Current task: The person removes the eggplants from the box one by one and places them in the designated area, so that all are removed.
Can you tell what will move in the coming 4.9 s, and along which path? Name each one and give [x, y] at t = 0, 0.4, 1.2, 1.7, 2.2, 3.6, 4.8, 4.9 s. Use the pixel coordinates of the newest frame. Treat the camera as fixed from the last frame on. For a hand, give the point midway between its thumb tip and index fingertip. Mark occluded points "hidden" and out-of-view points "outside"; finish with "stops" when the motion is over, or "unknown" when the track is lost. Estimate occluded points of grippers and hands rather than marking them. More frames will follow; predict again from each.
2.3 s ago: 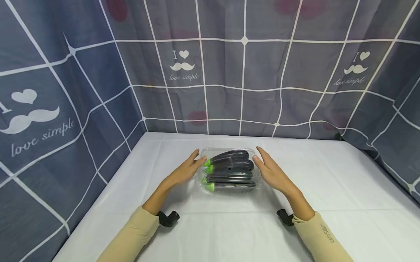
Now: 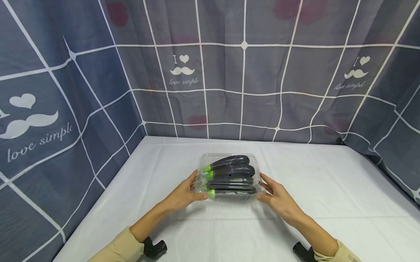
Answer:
right hand: [258, 185] [257, 185] [257, 185] [259, 185] [261, 184] [257, 185] [249, 153] [245, 152]

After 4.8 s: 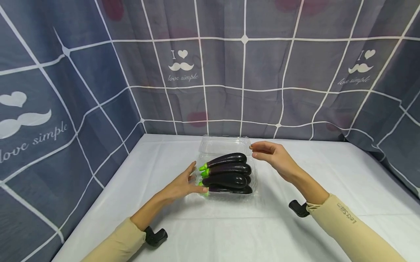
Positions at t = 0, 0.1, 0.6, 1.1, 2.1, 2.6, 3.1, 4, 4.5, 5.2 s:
dark purple eggplant with green stem: [226, 159] [226, 159] [226, 159] [225, 159] [225, 161] [225, 161] [225, 161] [239, 150] [252, 151] [269, 161]
right hand: [250, 152] [245, 150] [229, 146] [224, 156] [223, 162] [223, 162] [224, 161] [237, 148] [249, 148] [266, 157]

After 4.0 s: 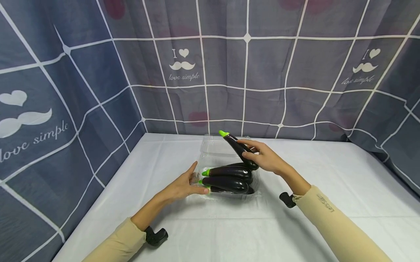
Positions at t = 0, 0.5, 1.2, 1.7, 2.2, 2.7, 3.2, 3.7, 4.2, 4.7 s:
dark purple eggplant with green stem: [241, 150] [253, 152] [271, 162] [275, 172] [273, 177] [271, 182] [265, 184] [264, 184] stops
right hand: [239, 148] [250, 149] [268, 157] [271, 168] [269, 175] [266, 178] [267, 179] [265, 182] [266, 184] [268, 176]

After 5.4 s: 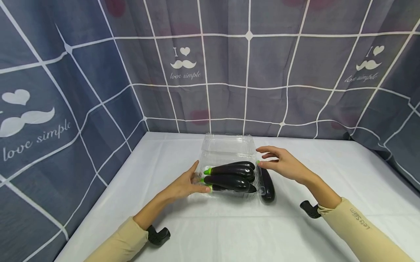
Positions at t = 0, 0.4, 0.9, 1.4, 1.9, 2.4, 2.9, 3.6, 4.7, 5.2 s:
dark purple eggplant with green stem: [230, 170] [230, 170] [230, 171] [227, 169] [227, 169] [227, 166] [241, 158] [262, 162] [284, 180] [282, 181]
right hand: [257, 158] [238, 160] [224, 164] [221, 169] [222, 169] [224, 167] [235, 156] [259, 158] [280, 174] [279, 176]

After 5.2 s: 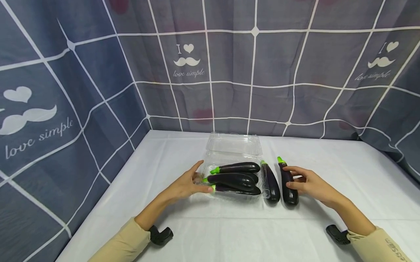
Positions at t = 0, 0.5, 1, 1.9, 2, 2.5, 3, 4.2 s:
right hand: [285, 177] [283, 177] [283, 179] [283, 178] [284, 177] [279, 166] [261, 170] [223, 171]

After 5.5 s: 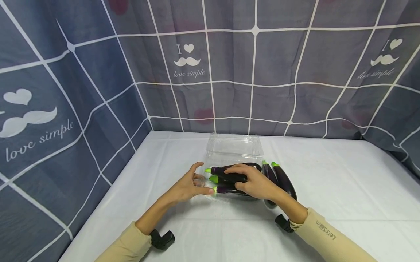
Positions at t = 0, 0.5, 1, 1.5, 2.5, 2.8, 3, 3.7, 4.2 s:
dark purple eggplant with green stem: [232, 175] [232, 170] [244, 163] [255, 166] [294, 169] [305, 174] [307, 177] [305, 185] [304, 185]
right hand: [229, 179] [230, 175] [237, 164] [250, 162] [292, 166] [304, 170] [307, 172] [302, 180] [300, 181]

